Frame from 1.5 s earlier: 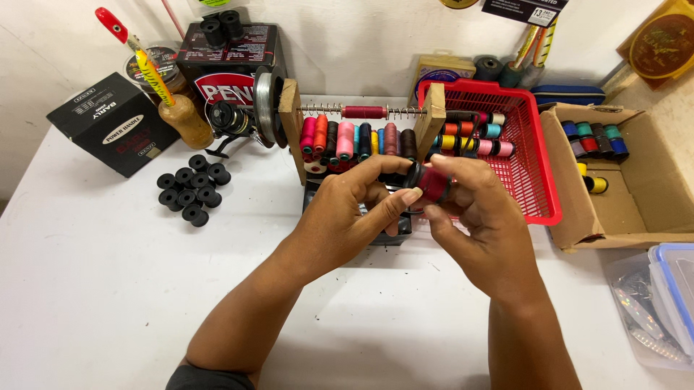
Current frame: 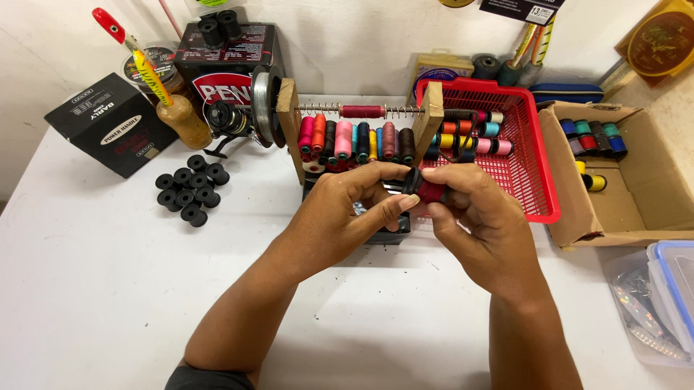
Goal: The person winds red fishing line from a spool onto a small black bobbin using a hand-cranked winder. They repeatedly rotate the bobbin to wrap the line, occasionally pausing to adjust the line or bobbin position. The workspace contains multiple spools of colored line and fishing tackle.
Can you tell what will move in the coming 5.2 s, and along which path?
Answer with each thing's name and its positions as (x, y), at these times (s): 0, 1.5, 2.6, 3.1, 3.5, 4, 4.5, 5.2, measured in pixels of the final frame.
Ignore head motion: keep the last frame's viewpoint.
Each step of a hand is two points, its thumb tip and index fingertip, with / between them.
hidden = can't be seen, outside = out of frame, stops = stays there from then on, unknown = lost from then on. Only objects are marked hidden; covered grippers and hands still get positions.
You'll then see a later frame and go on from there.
black bobbin wound with red line: (427, 186) (427, 189) (444, 176) (471, 162) (468, 166) (407, 245) (451, 167) (461, 167)
left hand: (412, 204)/(412, 176) (410, 202)/(412, 177) (398, 192)/(395, 201) (392, 189)/(397, 194) (384, 183)/(391, 189) (367, 158)/(372, 156) (371, 213)/(368, 218) (377, 209)/(374, 213)
right hand: (433, 207)/(429, 174) (431, 209)/(424, 175) (447, 195)/(455, 165) (491, 175)/(485, 152) (489, 178)/(487, 158) (422, 257)/(415, 234) (453, 190)/(467, 165) (465, 186)/(483, 163)

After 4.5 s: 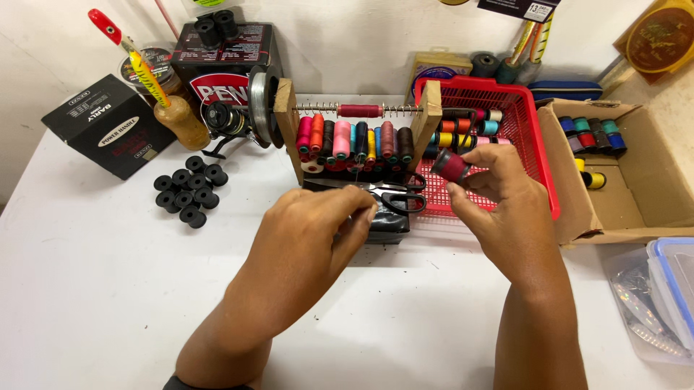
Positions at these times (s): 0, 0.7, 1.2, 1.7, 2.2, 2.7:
black bobbin wound with red line: (450, 166) (460, 166) (433, 200) (404, 246) (445, 170) (461, 165)
left hand: (370, 213)/(366, 219) (376, 209)/(373, 213) (381, 192)/(380, 196) (350, 162)/(355, 153) (369, 227)/(364, 229) (377, 223)/(358, 239)
right hand: (452, 189)/(466, 164) (464, 185)/(482, 161) (448, 218)/(448, 189) (415, 265)/(412, 242) (448, 193)/(465, 163) (462, 188)/(484, 158)

